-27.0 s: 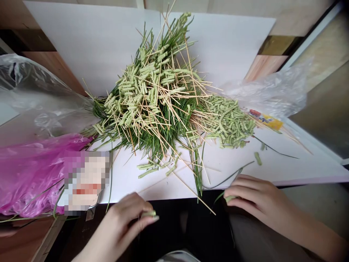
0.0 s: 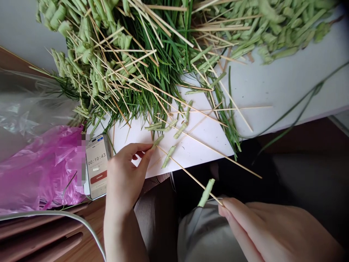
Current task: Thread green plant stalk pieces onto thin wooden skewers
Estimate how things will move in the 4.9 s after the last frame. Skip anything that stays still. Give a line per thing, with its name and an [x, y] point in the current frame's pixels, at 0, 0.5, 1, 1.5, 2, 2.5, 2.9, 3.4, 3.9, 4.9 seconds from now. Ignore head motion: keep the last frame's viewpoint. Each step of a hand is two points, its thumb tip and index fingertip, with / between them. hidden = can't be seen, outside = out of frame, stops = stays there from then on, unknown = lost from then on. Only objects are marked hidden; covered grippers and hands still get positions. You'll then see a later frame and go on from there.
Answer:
thin wooden skewer: hidden [191, 177] [203, 169] [202, 172] [201, 173] [201, 173] [199, 174] [198, 174] [198, 176] [196, 178]
thick pale green stalk piece: hidden [198, 186] [213, 181] [211, 182] [211, 184] [212, 185] [210, 187] [210, 188] [209, 188] [205, 190]
slender green stalk piece: [158, 141] [166, 145] [169, 144] stops
small green stalk piece: [155, 127] [155, 127] [156, 126] [153, 131] [146, 134] [154, 134] stops
left hand: [150, 150]/[153, 146] [159, 152]/[161, 149] [149, 137]/[150, 124] [148, 138]/[147, 134] [144, 139]/[144, 134] [150, 141]/[149, 137] [151, 141]/[152, 138] stops

